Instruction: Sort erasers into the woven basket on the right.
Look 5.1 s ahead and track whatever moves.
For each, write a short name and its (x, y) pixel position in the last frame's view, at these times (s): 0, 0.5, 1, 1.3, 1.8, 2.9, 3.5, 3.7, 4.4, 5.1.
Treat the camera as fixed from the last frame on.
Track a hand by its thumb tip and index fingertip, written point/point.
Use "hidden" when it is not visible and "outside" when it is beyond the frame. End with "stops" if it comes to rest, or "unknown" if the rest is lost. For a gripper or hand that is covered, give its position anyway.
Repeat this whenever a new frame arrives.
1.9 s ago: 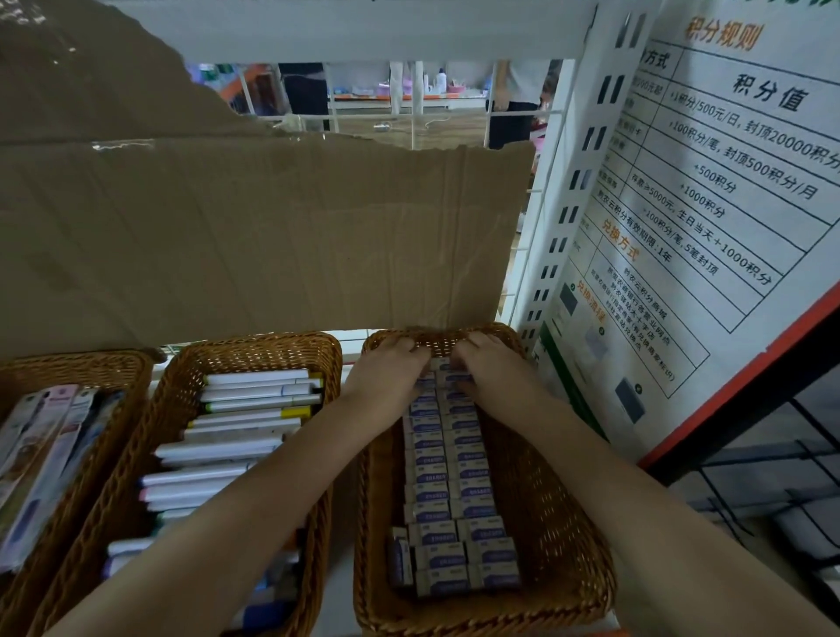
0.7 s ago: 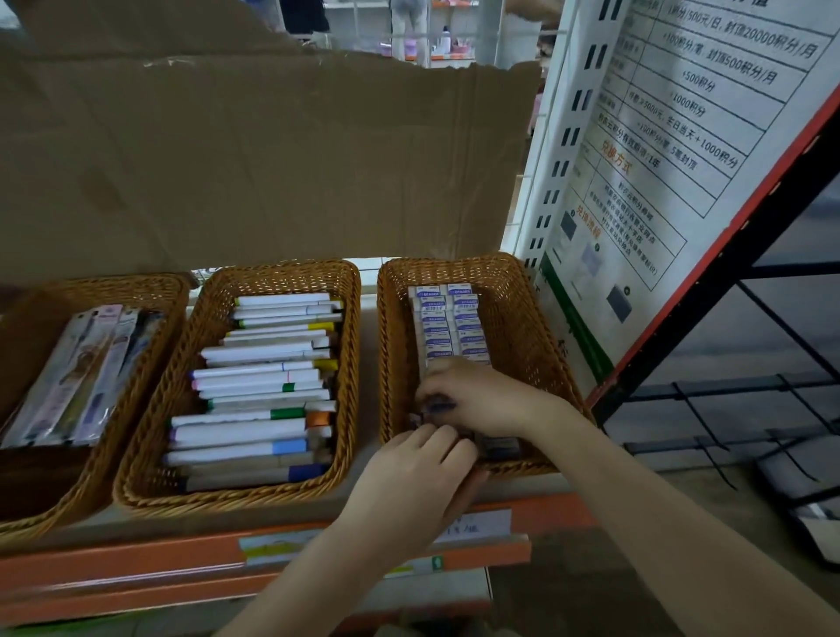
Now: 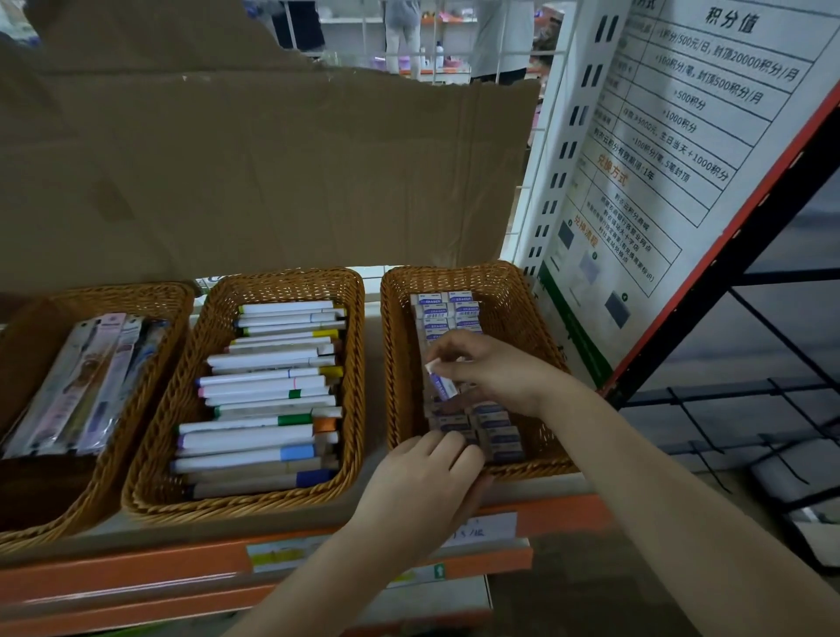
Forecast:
white and blue eraser: (442, 382) (444, 315) (435, 318) (436, 317) (437, 322) hidden hidden hidden hidden hidden
left hand: (487, 473)/(474, 473) (488, 475)/(475, 471) (489, 471)/(475, 466) (488, 468)/(473, 466) (484, 466)/(468, 470) outside outside outside outside outside
right hand: (430, 367)/(421, 360) (441, 319)/(430, 306) (433, 322)/(423, 309) (431, 321)/(424, 309) (481, 378)/(469, 361) outside outside outside outside outside

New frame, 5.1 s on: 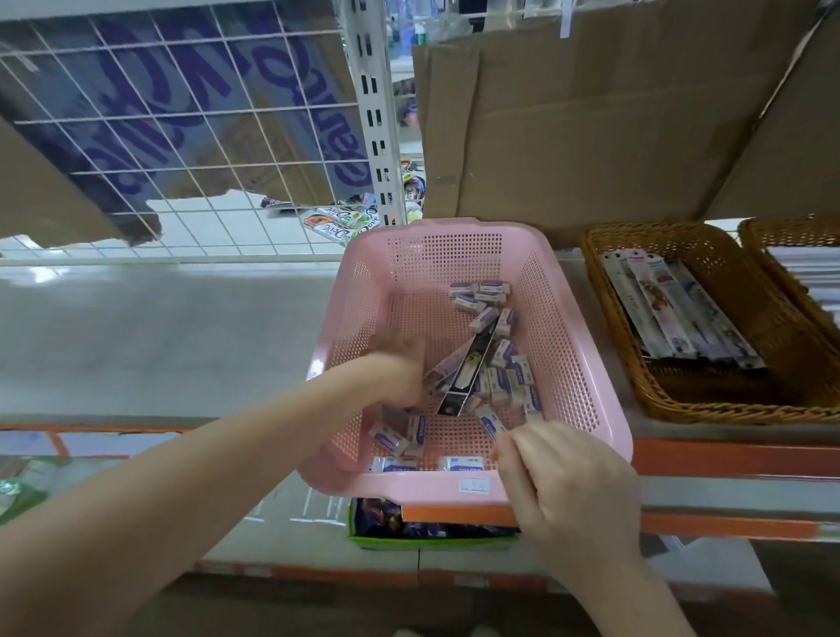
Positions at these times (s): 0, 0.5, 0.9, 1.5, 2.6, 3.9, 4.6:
handful of white and blue erasers: hidden (424, 380) (421, 428) (424, 435) (430, 407) hidden outside
left hand: (420, 396)/(415, 348) (409, 380)/(425, 369) (414, 428)/(429, 411) (414, 434)/(445, 413) (420, 394)/(423, 395) outside outside
right hand: (493, 439)/(503, 468) (496, 431)/(503, 463) (496, 431)/(505, 466) (492, 430)/(502, 458) (491, 430)/(506, 463) outside outside

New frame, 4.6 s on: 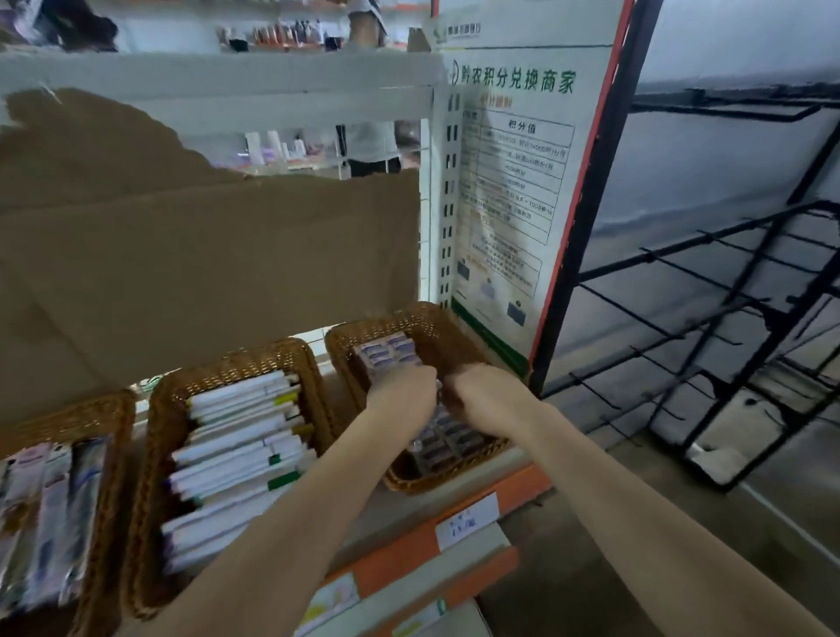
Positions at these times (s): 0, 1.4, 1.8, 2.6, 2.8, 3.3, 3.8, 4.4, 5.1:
handful of white and blue erasers: (434, 391) (412, 409) hidden hidden hidden hidden hidden hidden hidden
white and blue eraser: hidden hidden (403, 415) (406, 383) (406, 380) (384, 365) (385, 356) stops
white and blue eraser: hidden hidden (428, 408) (438, 372) (437, 368) (410, 352) stops
left hand: (419, 385)/(425, 382) (405, 415)/(407, 410) (396, 422)/(396, 418) (394, 380)/(406, 370) (411, 385)/(410, 373) (384, 365)/(377, 351) (386, 363)/(379, 350) (410, 402)/(400, 401) (405, 441)/(411, 429)
right hand: (449, 396)/(455, 400) (427, 402)/(413, 404) (431, 413)/(405, 407) (442, 372)/(426, 363) (442, 375)/(426, 364) (408, 350)/(406, 340) (403, 351)/(396, 339) (410, 407)/(396, 396) (428, 405)/(413, 394)

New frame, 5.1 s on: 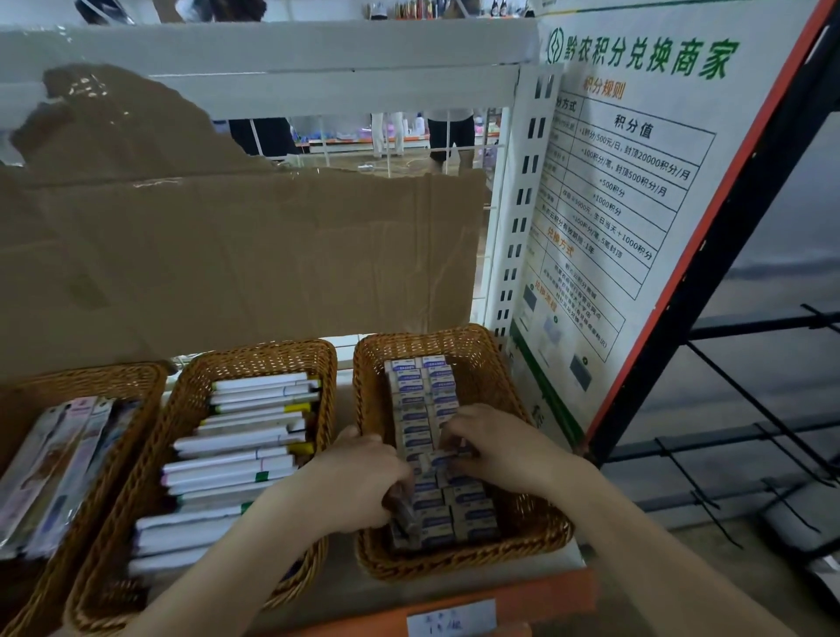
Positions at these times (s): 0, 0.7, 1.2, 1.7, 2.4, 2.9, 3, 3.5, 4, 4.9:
white and blue eraser: (402, 504) (412, 411) (412, 397) (417, 397) (409, 396) (409, 396) (409, 396) (409, 396) (409, 396) hidden
white and blue eraser: (449, 460) (447, 395) (444, 389) (444, 391) (442, 395) (442, 395) (442, 395) hidden hidden hidden
white and blue eraser: (398, 536) (398, 536) (398, 536) (398, 536) (395, 516) (393, 501) (407, 478) (444, 402) (446, 407) (449, 415)
left hand: (403, 495)/(417, 479) (416, 414)/(407, 392) (419, 412)/(411, 392) (425, 396)/(415, 396) (458, 575)/(460, 555) (453, 573)/(458, 546) (454, 577)/(459, 547) (457, 575)/(457, 545) (459, 573)/(457, 545) (437, 520)/(433, 516)
right hand: (442, 457)/(431, 437) (446, 387)/(446, 381) (443, 386)/(439, 376) (442, 388)/(438, 378) (396, 501)/(390, 495) (393, 501)/(385, 481) (403, 477)/(391, 460) (448, 402)/(444, 387) (447, 402)/(450, 392) (476, 478)/(470, 463)

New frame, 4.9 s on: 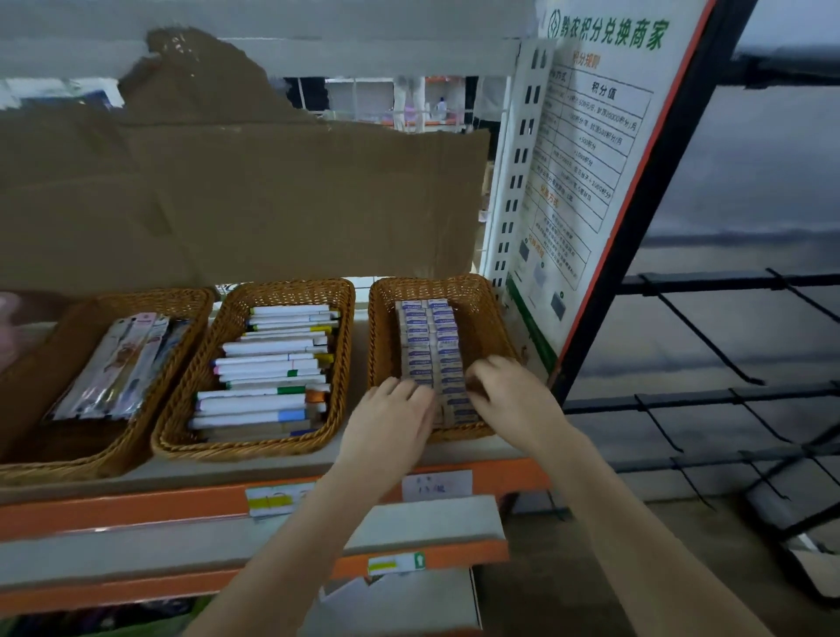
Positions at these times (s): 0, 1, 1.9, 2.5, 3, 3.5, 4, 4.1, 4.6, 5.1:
left hand: (430, 407)/(427, 406) outside outside outside outside outside outside outside outside outside
right hand: (464, 382)/(461, 374) (26, 354)/(51, 349) outside outside outside outside outside outside outside outside

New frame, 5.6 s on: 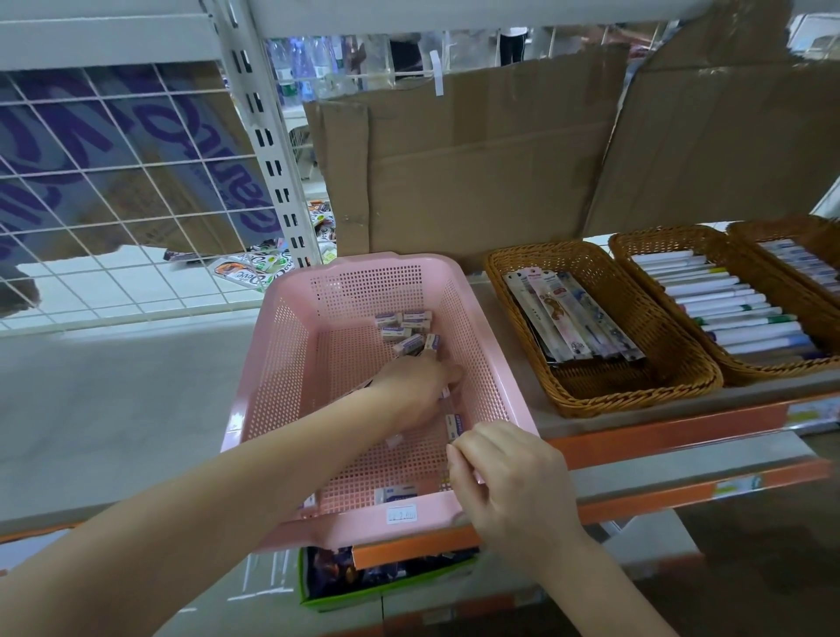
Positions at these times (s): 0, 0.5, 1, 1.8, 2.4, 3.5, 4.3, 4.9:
handful of white and blue erasers: (442, 393) (434, 405) (425, 403) hidden hidden hidden outside outside
left hand: (454, 395)/(451, 381) (434, 397)/(427, 390) (415, 385)/(418, 379) (403, 343)/(412, 330) (633, 278)/(632, 283) outside outside outside/(829, 305)
right hand: (450, 441)/(454, 464) (453, 440)/(456, 466) (452, 445)/(465, 473) (455, 328)/(466, 342) (754, 286)/(787, 316) outside outside outside

